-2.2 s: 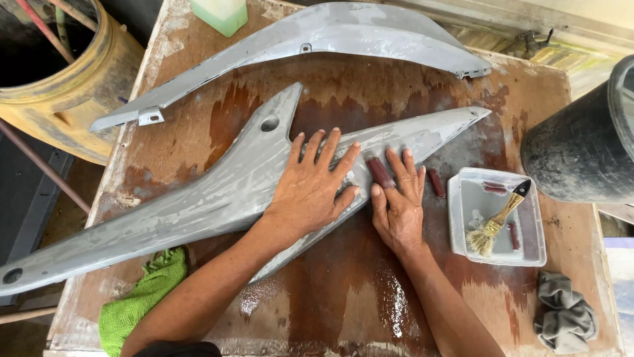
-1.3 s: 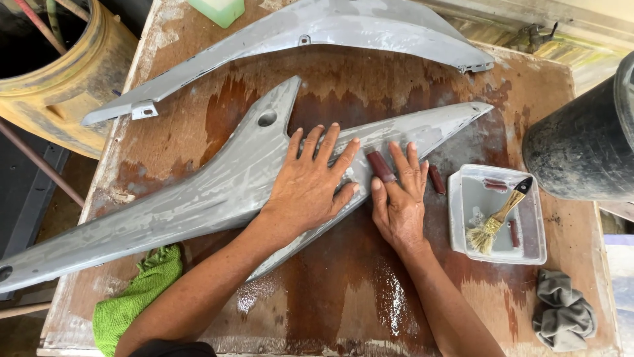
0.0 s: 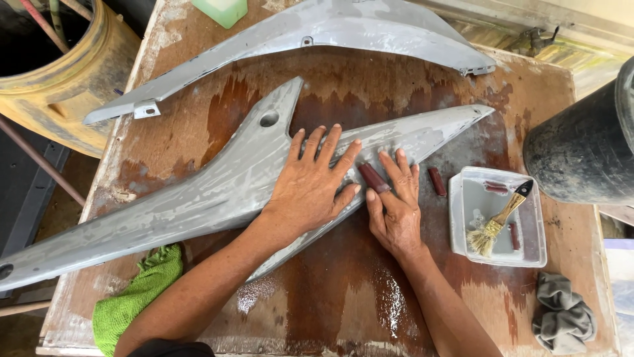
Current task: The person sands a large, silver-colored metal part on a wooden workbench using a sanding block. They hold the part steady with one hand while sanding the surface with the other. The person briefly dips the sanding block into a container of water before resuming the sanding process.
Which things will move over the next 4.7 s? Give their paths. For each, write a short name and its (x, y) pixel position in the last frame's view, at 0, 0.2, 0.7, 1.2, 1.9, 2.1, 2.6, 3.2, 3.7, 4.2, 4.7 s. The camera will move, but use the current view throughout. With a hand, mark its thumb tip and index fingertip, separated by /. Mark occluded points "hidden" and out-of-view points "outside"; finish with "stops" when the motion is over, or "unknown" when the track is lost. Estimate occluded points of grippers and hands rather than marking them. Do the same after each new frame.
folded maroon sandpaper: (372, 178) (374, 175) (371, 180) (390, 169) (379, 189) (397, 170) (405, 160) (376, 171) (396, 157) (426, 144) (427, 150)
right hand: (368, 190)/(362, 168) (369, 188)/(363, 167) (366, 193)/(362, 173) (386, 184)/(381, 165) (373, 198)/(370, 176) (391, 183)/(388, 163) (397, 174)/(397, 156) (370, 184)/(368, 160) (388, 172)/(386, 149) (415, 157)/(420, 132) (418, 164)/(420, 142)

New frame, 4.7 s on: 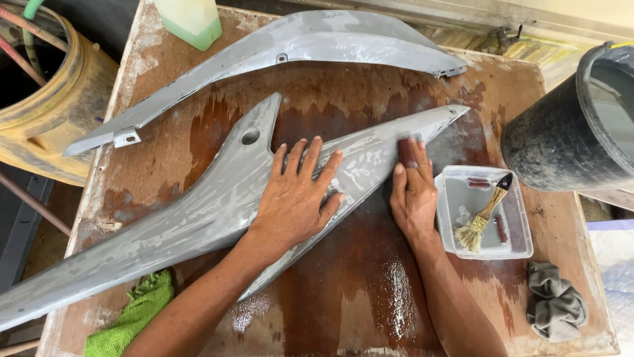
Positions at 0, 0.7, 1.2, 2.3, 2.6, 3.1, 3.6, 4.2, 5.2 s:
folded maroon sandpaper: (407, 153) (392, 171) (389, 175) (384, 162) (363, 172) (394, 154) (413, 155) hidden (442, 173)
left hand: (338, 196)/(336, 153) (338, 194)/(336, 153) (338, 195)/(335, 154) (338, 194)/(334, 154) (337, 195)/(335, 153) (338, 198)/(336, 154) (346, 193)/(355, 161) (465, 214)/(472, 185) (398, 184)/(408, 153)
right hand: (400, 166)/(399, 145) (386, 180)/(385, 164) (382, 186)/(381, 170) (376, 174)/(376, 154) (358, 188)/(355, 161) (386, 169)/(387, 146) (404, 173)/(404, 155) (451, 216)/(446, 192) (433, 191)/(433, 171)

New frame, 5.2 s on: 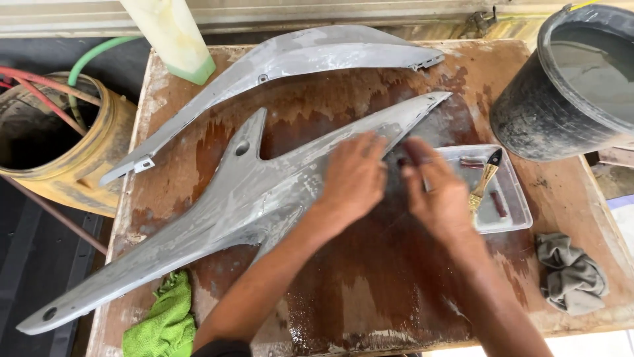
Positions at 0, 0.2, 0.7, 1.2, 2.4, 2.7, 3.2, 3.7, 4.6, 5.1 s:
folded maroon sandpaper: (414, 152) (334, 182) (320, 162) (343, 138) (297, 167) (322, 149) (292, 173) (293, 175) (287, 160) (310, 147)
left hand: (378, 170)/(382, 139) (313, 162)/(311, 138) (309, 167)/(296, 140) (307, 169)/(295, 142) (259, 153)/(256, 134) (260, 153)/(256, 135) (260, 152)/(256, 136) (259, 153)/(254, 136) (260, 153)/(254, 137) (289, 169)/(289, 151)
right hand: (408, 170)/(406, 152) (329, 207)/(327, 180) (316, 184)/(313, 159) (334, 150)/(336, 140) (292, 189)/(290, 166) (316, 167)/(317, 154) (288, 193)/(285, 173) (287, 196)/(287, 176) (281, 180)/(291, 176) (301, 167)/(314, 168)

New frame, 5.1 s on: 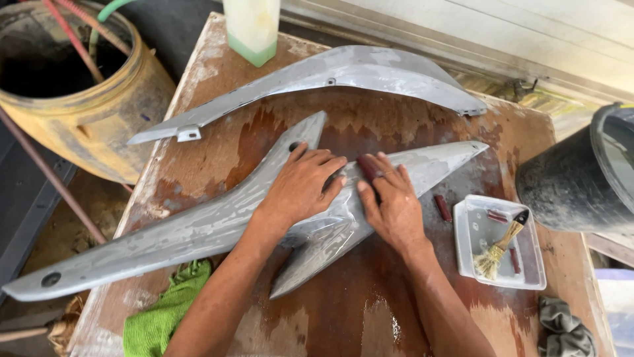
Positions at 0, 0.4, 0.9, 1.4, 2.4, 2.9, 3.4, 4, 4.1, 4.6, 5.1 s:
folded maroon sandpaper: (369, 167) (395, 162) (406, 162) (426, 158) (404, 174) (408, 174) (386, 180) (406, 175) (387, 180) (379, 180) (358, 192)
right hand: (356, 184)/(364, 188) (388, 174)/(386, 176) (399, 173)/(396, 172) (418, 168)/(416, 164) (393, 184)/(390, 179) (396, 189)/(398, 170) (374, 197)/(379, 170) (399, 188)/(398, 171) (375, 195)/(374, 178) (367, 200)/(369, 177) (349, 215)/(351, 188)

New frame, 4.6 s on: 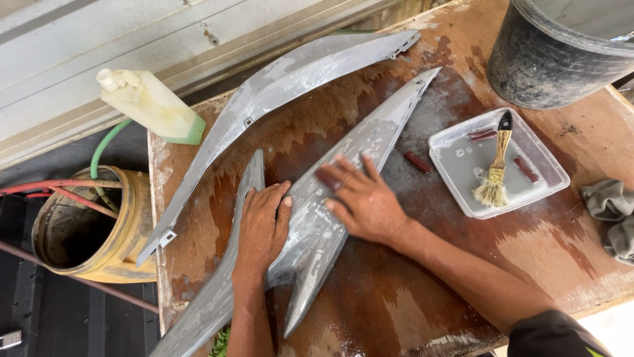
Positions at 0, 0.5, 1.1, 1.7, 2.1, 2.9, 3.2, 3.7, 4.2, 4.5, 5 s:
folded maroon sandpaper: (329, 178) (311, 203) (335, 167) (350, 149) (340, 151) (341, 148) (320, 170) (318, 179) (317, 178) (336, 152) (318, 168)
right hand: (326, 204)/(321, 179) (314, 229)/(305, 203) (330, 189)/(329, 173) (344, 166)/(348, 161) (332, 168)/(341, 167) (332, 166)/(339, 163) (318, 190)/(323, 183) (321, 200)/(314, 182) (319, 202)/(312, 178) (328, 166)/(333, 161) (311, 188)/(321, 183)

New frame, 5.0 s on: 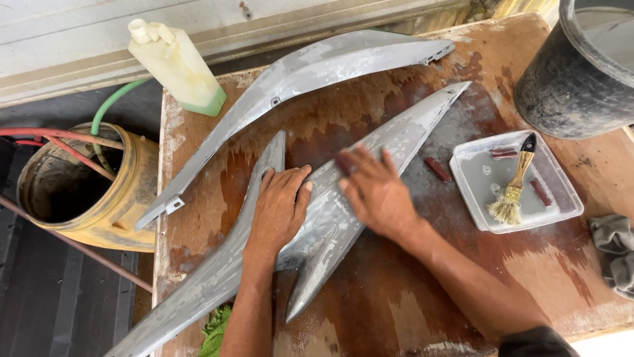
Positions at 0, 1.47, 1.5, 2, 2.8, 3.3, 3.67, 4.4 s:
folded maroon sandpaper: (346, 163) (314, 189) (320, 184) (329, 175) (313, 182) (312, 173) (354, 145) (371, 158)
left hand: (308, 185)/(308, 170) (280, 177)/(285, 157) (281, 177)/(286, 158) (275, 180)/(277, 155) (274, 181)/(276, 158) (274, 181)/(275, 157) (287, 177)/(284, 159) (320, 174)/(314, 152)
right hand: (337, 181)/(345, 179) (314, 206)/(321, 198) (316, 205)/(326, 201) (323, 194)/(325, 181) (308, 203)/(322, 199) (311, 187)/(319, 183) (347, 159)/(353, 157) (361, 175)/(361, 158)

